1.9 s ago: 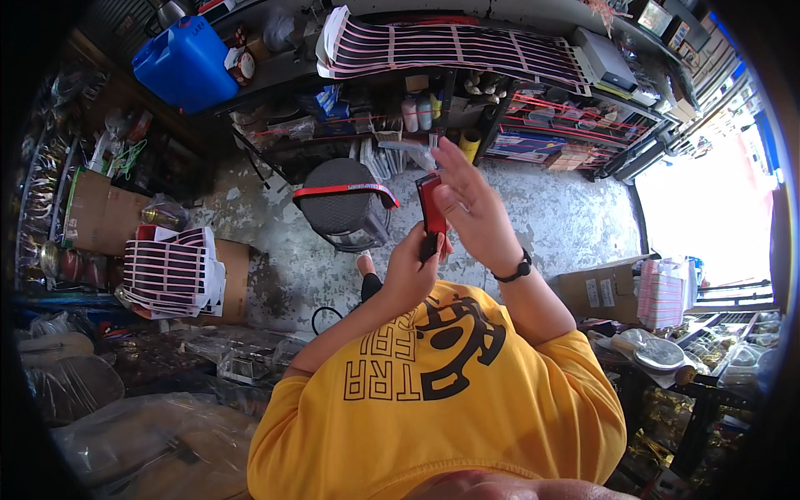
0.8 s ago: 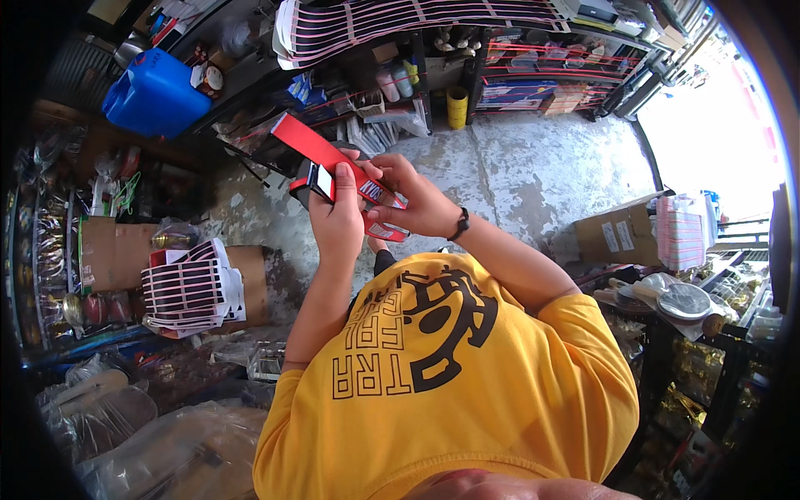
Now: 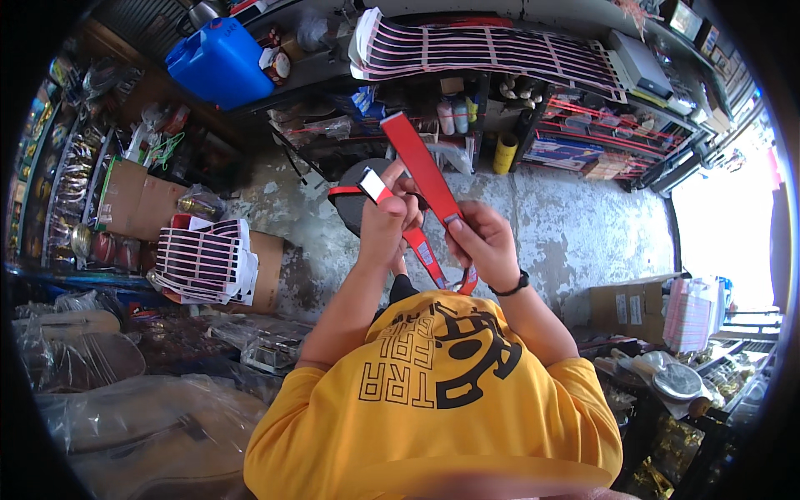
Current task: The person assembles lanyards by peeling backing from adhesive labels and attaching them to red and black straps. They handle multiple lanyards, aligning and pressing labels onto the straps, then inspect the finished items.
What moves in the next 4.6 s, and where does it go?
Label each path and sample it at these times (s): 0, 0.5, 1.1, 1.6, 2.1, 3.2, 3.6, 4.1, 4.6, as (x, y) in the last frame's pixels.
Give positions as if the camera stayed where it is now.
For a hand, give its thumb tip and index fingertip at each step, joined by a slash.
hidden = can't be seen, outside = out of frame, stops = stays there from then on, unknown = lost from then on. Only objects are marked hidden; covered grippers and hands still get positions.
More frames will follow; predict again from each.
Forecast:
bundle of red and black lanyard straps: (419, 200) (402, 224) (406, 218) (415, 225) (407, 216) (407, 214) (413, 218) (397, 208) (329, 188)
left hand: (383, 201)/(410, 158) (386, 203)/(400, 160) (379, 175)/(401, 194) (401, 188)/(409, 201) (419, 185)/(418, 193) (407, 166)/(414, 207) (408, 156)/(408, 199) (404, 157)/(398, 187) (232, 83)/(249, 137)
right hand: (452, 221)/(443, 210) (428, 241)/(418, 245) (425, 234)/(424, 229) (424, 235)/(426, 232) (430, 235)/(432, 231) (423, 233)/(430, 225) (417, 251)/(415, 199) (394, 238)/(394, 217) (428, 250)/(424, 234)

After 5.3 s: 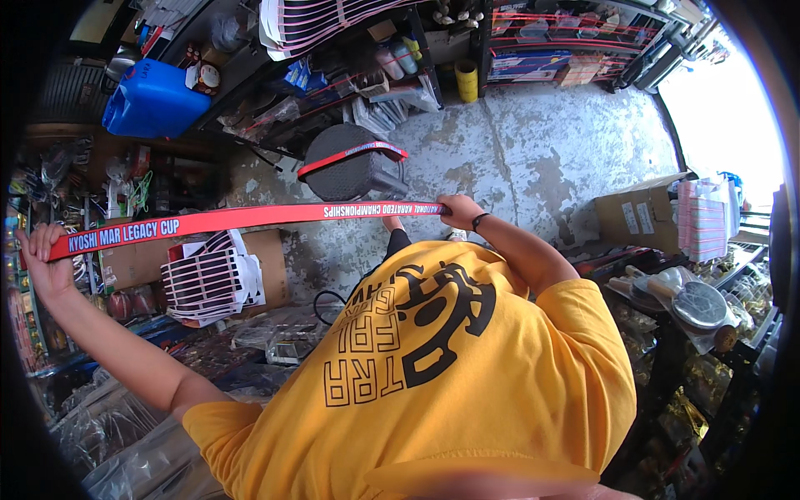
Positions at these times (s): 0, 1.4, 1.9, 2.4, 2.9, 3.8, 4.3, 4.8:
bundle of red and black lanyard straps: (250, 216) (261, 249) (260, 253) (248, 232) (271, 214) (255, 198) (255, 237) (254, 252)
small bunch of red printed lanyard straps: (354, 151) (354, 151) (354, 151) (354, 151) (354, 151) (354, 151) (354, 151) (294, 162)
left hand: (27, 227)/(36, 253) (37, 277)/(50, 309) (38, 300)/(57, 330) (262, 195)/(261, 221) (287, 197)/(289, 199) (267, 194)/(271, 204) (254, 230)/(259, 241) (254, 246)/(257, 257)
right hand: (444, 216)/(439, 208) (451, 219)/(457, 215) (458, 214)/(456, 201) (368, 178)/(363, 154) (276, 215)/(223, 199) (259, 196)/(238, 195) (320, 176)/(319, 167) (318, 178)/(319, 170)

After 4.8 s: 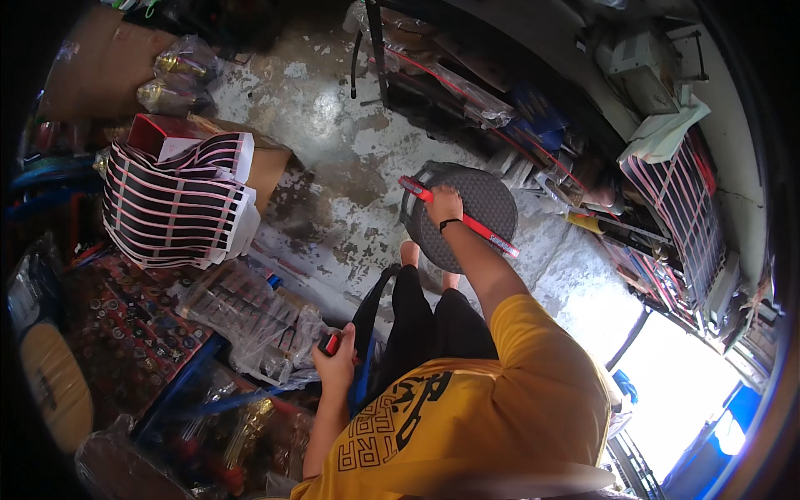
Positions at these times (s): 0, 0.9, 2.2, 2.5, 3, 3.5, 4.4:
bundle of red and black lanyard straps: (344, 331) (337, 309) (547, 432) (550, 438) (572, 456) (570, 457) (570, 484)
small bunch of red printed lanyard straps: (455, 214) (427, 197) (559, 408) (558, 403) (586, 375) (605, 426) (590, 446)
left hand: (347, 323)/(345, 341) (348, 307)/(347, 330) (568, 435)/(584, 410) (577, 433)/(583, 417) (591, 457)/(591, 442) (584, 458)/(581, 453) (591, 480)/(594, 473)
right hand: (427, 203)/(435, 194) (434, 213)/(436, 216) (558, 437)/(550, 435) (547, 433)/(541, 430) (536, 416)/(534, 403) (599, 470)/(614, 453) (590, 468)/(606, 456)

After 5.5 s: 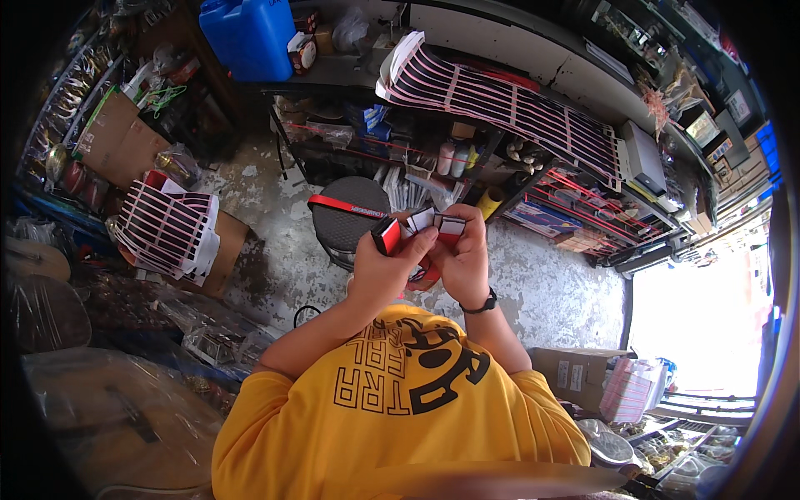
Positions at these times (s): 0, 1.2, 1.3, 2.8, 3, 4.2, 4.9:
bundle of red and black lanyard straps: (388, 236) (383, 253) (382, 252) (388, 248) stops
left hand: (430, 231)/(428, 222) (417, 241)/(412, 238) stops
right hand: (424, 246)/(444, 215) (431, 235)/(448, 204) stops

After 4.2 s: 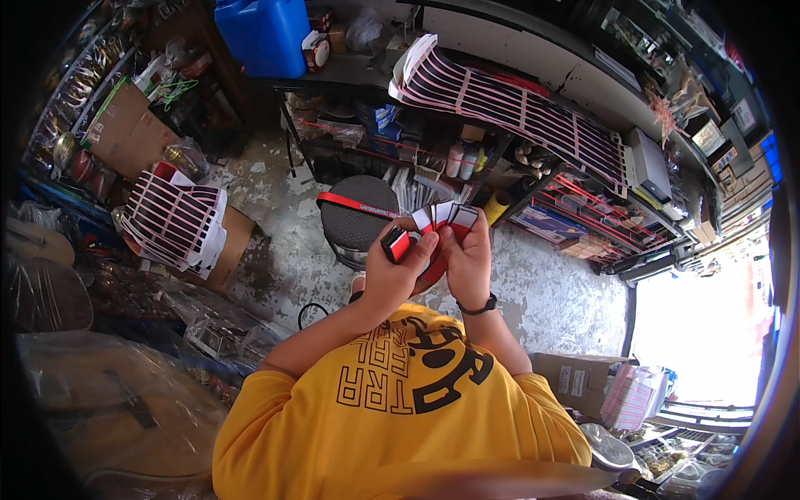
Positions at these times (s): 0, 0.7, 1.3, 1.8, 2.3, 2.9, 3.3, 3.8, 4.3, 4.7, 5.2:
bundle of red and black lanyard straps: (398, 244) (401, 240) (400, 240) (390, 238) (379, 243) (389, 240) (383, 235) (393, 237) (385, 231) (390, 236) (396, 240)
left hand: (430, 236)/(426, 233) (431, 231)/(427, 230) (437, 235)/(430, 225) (430, 233)/(421, 222) (414, 232)/(416, 232) (423, 232)/(423, 232) (418, 223)/(418, 228) (430, 227)/(431, 233) (422, 223)/(422, 227) (425, 227)/(427, 232) (431, 232)/(433, 232)
right hand: (442, 227)/(450, 210) (441, 230)/(454, 207) (436, 237)/(443, 219) (435, 237)/(444, 219) (436, 229)/(444, 216) (435, 231)/(444, 223) (442, 235)/(452, 221) (446, 233)/(458, 223) (454, 228)/(463, 222) (446, 230)/(452, 223) (447, 228)/(452, 223)

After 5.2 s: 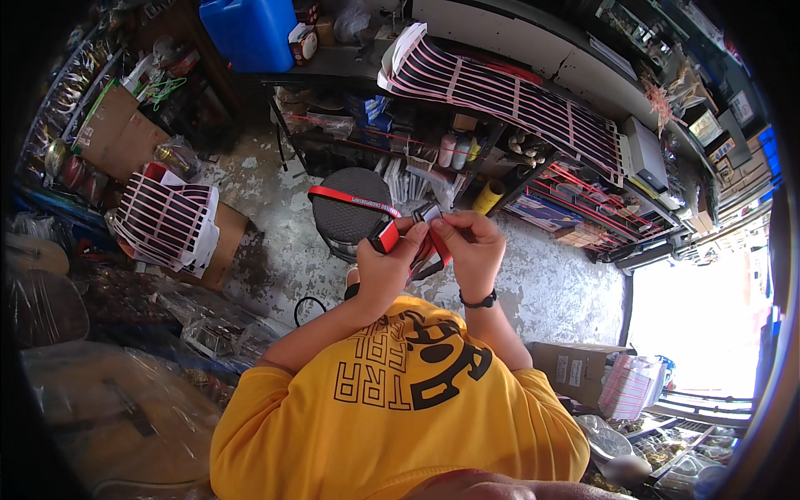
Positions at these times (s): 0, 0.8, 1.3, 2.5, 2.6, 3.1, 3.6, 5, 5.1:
bundle of red and black lanyard straps: (385, 236) (369, 232) (365, 218) (381, 223) (378, 224) (384, 238) (383, 241) (408, 211) (405, 225)
small bunch of red printed lanyard straps: (428, 227) (417, 224) (416, 218) (418, 227) (415, 228) (415, 252) (412, 259) (425, 213) (426, 221)
left hand: (421, 228)/(423, 228) (410, 220)/(412, 228) (410, 230)/(406, 210) (423, 241)/(428, 216) (422, 242)/(427, 215) (422, 263)/(423, 244) (421, 266)/(421, 251) (421, 149)/(441, 173) (403, 146)/(450, 174)
right hand: (438, 223)/(443, 217) (412, 242)/(429, 212) (421, 242)/(426, 228) (420, 255)/(434, 228) (417, 260)/(429, 230) (431, 252)/(414, 232) (427, 249)/(418, 239) (459, 177)/(446, 163) (463, 166)/(443, 150)

